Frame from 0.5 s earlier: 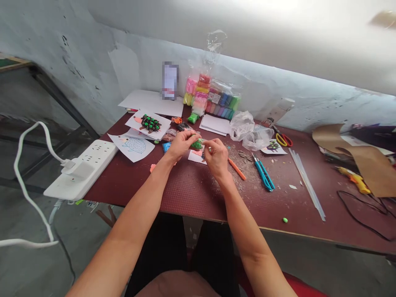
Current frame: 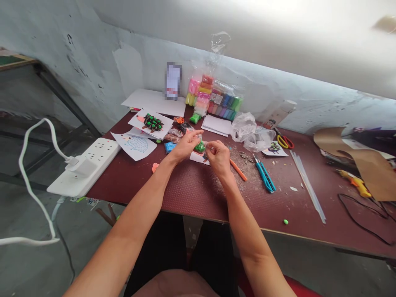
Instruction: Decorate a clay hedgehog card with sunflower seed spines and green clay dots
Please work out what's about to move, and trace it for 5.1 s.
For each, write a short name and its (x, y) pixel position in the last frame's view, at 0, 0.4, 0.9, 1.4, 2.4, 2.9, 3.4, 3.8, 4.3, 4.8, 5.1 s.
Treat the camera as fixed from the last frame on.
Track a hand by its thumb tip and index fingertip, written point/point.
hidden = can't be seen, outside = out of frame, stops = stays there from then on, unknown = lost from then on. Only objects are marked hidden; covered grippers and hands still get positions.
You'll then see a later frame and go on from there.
green clay in small clear wrapper: (200, 147) (201, 147) (202, 148) (199, 150) (196, 154) (193, 150) (193, 149) (195, 153) (195, 153) (197, 155) (199, 156)
left hand: (202, 140)/(206, 132) (200, 146)/(205, 134) (203, 147)/(209, 138) (200, 148)/(206, 140) (212, 142)/(207, 151) (210, 139)/(204, 145) (208, 134)/(203, 145) (213, 142)/(204, 150) (206, 141)/(204, 148) (209, 145)/(207, 153) (205, 148)/(210, 152)
right hand: (207, 147)/(201, 145) (203, 147)/(198, 145) (205, 148)/(203, 150) (203, 149)/(202, 152) (207, 142)/(205, 141) (205, 142)/(199, 138) (206, 142)/(205, 144) (205, 143)/(205, 148) (210, 142)/(208, 143) (207, 144)/(208, 148) (213, 143)/(215, 150)

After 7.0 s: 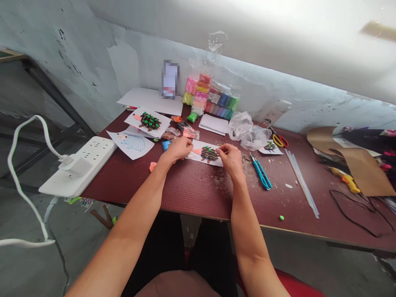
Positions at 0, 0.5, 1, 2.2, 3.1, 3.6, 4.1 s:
left hand: (191, 148)/(193, 151) (190, 147)/(191, 150) (190, 147)/(191, 150) (190, 147)/(192, 150) (190, 147)/(192, 150) (190, 147)/(192, 150) (196, 137)/(198, 144)
right hand: (217, 150)/(216, 152) (219, 153)/(216, 151) (217, 153)/(214, 153) (216, 154)/(213, 154) (216, 153)/(212, 154) (216, 152)/(212, 154) (206, 145)/(206, 152)

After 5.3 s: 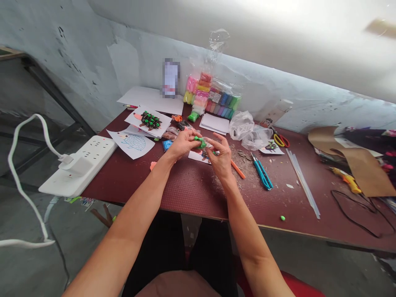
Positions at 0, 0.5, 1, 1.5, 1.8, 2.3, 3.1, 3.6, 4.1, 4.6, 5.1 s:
green clay in small clear wrapper: (201, 143) (200, 145) (201, 143) (200, 140) (195, 136) (196, 148) (192, 150) (191, 151) (190, 152) (184, 140) (186, 143)
small torn lump of green clay: hidden hidden hidden hidden hidden hidden hidden hidden hidden (204, 145) (181, 184)
left hand: (206, 143)/(202, 138) (205, 145)/(200, 139) (204, 140)/(199, 135) (202, 134)/(197, 131) (198, 129)/(194, 128) (205, 140)/(204, 142) (205, 147)/(200, 151) (207, 147)/(200, 153) (208, 148)/(197, 153) (196, 130)/(195, 131) (199, 132)/(193, 136)
right hand: (205, 146)/(203, 140) (200, 148)/(199, 144) (204, 147)/(203, 147) (205, 147)/(205, 148) (207, 144)/(206, 146) (203, 144)/(206, 146) (201, 148)/(201, 144) (201, 146)/(201, 149) (200, 150)/(200, 150) (207, 144)/(204, 143) (186, 161)/(182, 160)

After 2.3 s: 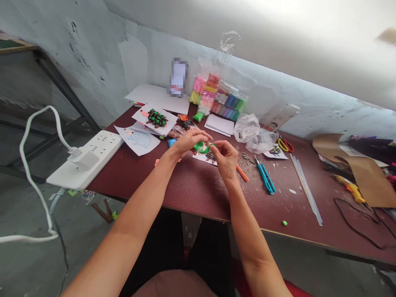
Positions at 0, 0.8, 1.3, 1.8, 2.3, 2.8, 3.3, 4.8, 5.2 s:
green clay in small clear wrapper: (201, 148) (197, 150) (195, 151) (195, 152) (189, 140) (191, 142) (198, 151) (198, 152) (197, 148)
small torn lump of green clay: hidden hidden hidden hidden (210, 145) (185, 183) stops
left hand: (210, 140)/(209, 143) (210, 147)/(205, 151) (212, 147)/(204, 153) (213, 149)/(202, 154) (203, 131)/(201, 131) (206, 132)/(199, 136) (216, 143)/(204, 152) (210, 150)/(203, 153) (204, 145)/(207, 145)
right hand: (208, 144)/(211, 146) (205, 148)/(206, 144) (206, 147)/(206, 150) (205, 150)/(205, 150) (212, 145)/(209, 143) (189, 160)/(186, 160) (205, 146)/(204, 142) (210, 148)/(208, 152) (211, 144)/(212, 151)

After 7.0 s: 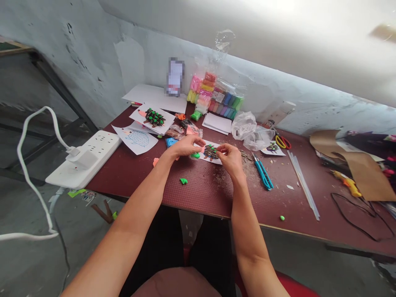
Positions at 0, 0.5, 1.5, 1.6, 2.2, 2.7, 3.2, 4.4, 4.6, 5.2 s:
green clay in small clear wrapper: (196, 155) (195, 156) (194, 158) (194, 158) (194, 159) (194, 158) (194, 158) (194, 159) (194, 159) (202, 146)
left hand: (202, 151)/(205, 147) (203, 151)/(205, 147) (197, 154)/(200, 156) (197, 155)/(200, 157) (197, 155)/(200, 156) (196, 155)/(200, 157) (196, 155)/(200, 156) (196, 155)/(199, 157) (196, 155)/(199, 157) (201, 147)/(209, 138)
right hand: (216, 152)/(215, 151) (216, 152)/(213, 152) (217, 154)/(215, 155) (216, 155)/(214, 156) (213, 157)/(210, 157) (214, 156)/(211, 157) (213, 156)/(210, 157) (212, 156)/(210, 156) (213, 157)/(210, 155) (220, 141)/(219, 145)

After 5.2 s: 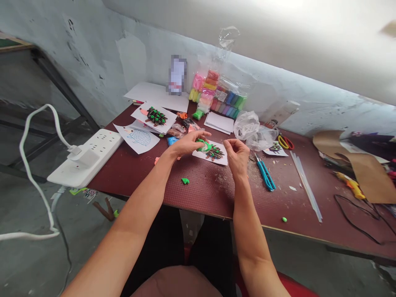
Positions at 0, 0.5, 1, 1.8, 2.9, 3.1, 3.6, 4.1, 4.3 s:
green clay in small clear wrapper: (204, 146) (205, 147) (204, 147) (200, 142) (196, 137) (200, 142) (201, 143) (201, 142) (199, 141)
left hand: (203, 146)/(211, 137) (202, 149)/(212, 136) (201, 145)/(211, 140) (209, 148)/(210, 148) (210, 142)/(212, 143) (215, 148)/(216, 149) (215, 150)/(217, 150) (211, 149)/(214, 149) (203, 147)/(208, 144)
right hand: (223, 141)/(221, 145) (211, 149)/(210, 145) (210, 150)/(212, 152) (211, 148)/(207, 146) (218, 142)/(216, 140) (215, 142)/(216, 147) (216, 143)/(215, 144) (223, 142)/(221, 149) (224, 144)/(222, 145)

